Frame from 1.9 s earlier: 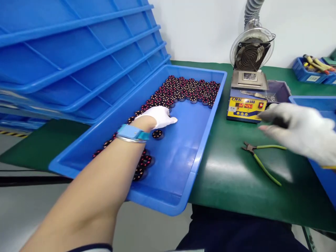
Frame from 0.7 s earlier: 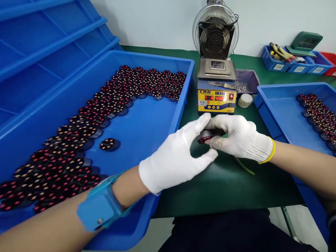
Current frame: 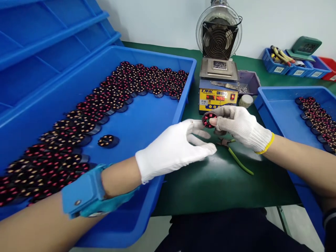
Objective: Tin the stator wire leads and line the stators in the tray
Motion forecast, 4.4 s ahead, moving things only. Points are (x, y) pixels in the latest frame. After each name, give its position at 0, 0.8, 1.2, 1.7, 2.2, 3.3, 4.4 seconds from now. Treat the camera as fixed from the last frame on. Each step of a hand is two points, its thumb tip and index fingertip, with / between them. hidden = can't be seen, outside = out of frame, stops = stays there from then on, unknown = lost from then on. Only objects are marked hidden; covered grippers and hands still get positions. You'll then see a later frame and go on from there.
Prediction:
round black stator with red windings: (209, 120) (209, 120) (211, 116) (223, 83) (224, 51) (199, 108) hidden
right hand: (207, 121)/(209, 119) (208, 123)/(210, 119) (208, 120)/(211, 116) (223, 85)/(223, 82) (223, 55)/(223, 50) (193, 115)/(188, 98) unknown

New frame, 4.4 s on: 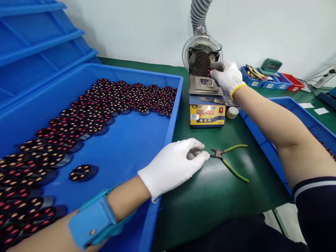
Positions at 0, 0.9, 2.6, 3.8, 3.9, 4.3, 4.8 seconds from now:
round black stator with copper windings: (82, 172) (82, 172) (101, 164) (193, 134) (195, 135) (196, 137) (203, 136)
left hand: (209, 152)/(204, 150) (207, 153)/(204, 151) (120, 175)/(105, 170) (205, 141)/(196, 123) (204, 142)/(199, 125) (201, 146)/(201, 128) (201, 143)/(201, 134)

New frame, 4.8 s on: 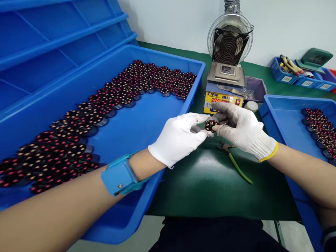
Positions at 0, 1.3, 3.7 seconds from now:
round black stator with copper windings: (212, 125) (217, 114) hidden
left hand: (208, 132)/(210, 122) (213, 119)/(206, 130) (214, 119)/(209, 112)
right hand: (216, 129)/(210, 107) (213, 114)/(211, 101) unknown

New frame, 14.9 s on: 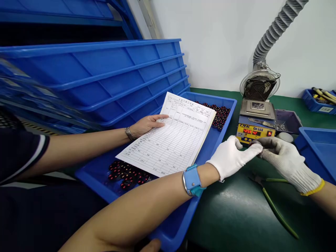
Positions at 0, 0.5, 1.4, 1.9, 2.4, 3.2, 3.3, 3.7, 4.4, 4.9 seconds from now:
round black stator with red windings: (257, 146) (254, 148) (257, 145) (257, 146) (256, 161) (258, 157) (258, 156) (263, 152) (260, 146) (261, 141)
left hand: (262, 147)/(240, 152) (255, 149)/(248, 160) (256, 148)/(241, 159) (252, 145)/(243, 157) (256, 154)/(248, 161) (261, 159)/(244, 162) (258, 157)/(245, 163) (265, 155)/(243, 163) (261, 152)/(253, 165) (251, 155)/(247, 135)
right hand: (257, 151)/(256, 144) (253, 152)/(254, 146) (257, 148)/(260, 143) (258, 150)/(258, 144) (254, 160)/(252, 153) (255, 157)/(255, 151) (255, 157)/(255, 150) (260, 153)/(260, 144) (262, 147)/(263, 141) (262, 142)/(261, 133)

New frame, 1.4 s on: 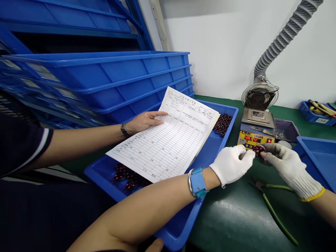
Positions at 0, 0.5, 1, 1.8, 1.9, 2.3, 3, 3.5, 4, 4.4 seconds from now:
round black stator with red windings: (258, 150) (258, 152) (258, 165) (259, 162) (259, 161) (263, 157) (261, 152) (262, 147) (259, 150) (259, 154)
left hand: (257, 153)/(243, 163) (254, 150)/(245, 161) (257, 159)/(249, 166) (262, 164)/(246, 167) (259, 162)/(246, 167) (266, 160)/(245, 167) (262, 157)/(254, 169) (252, 159)/(248, 141) (267, 160)/(252, 155) (263, 156)/(251, 163)
right hand: (258, 154)/(260, 149) (259, 156)/(259, 150) (255, 165)/(254, 158) (256, 162)/(256, 156) (256, 162)/(256, 155) (261, 159)/(261, 151) (262, 153)/(263, 147) (263, 148)/(262, 140) (263, 157)/(257, 142) (262, 158)/(257, 146)

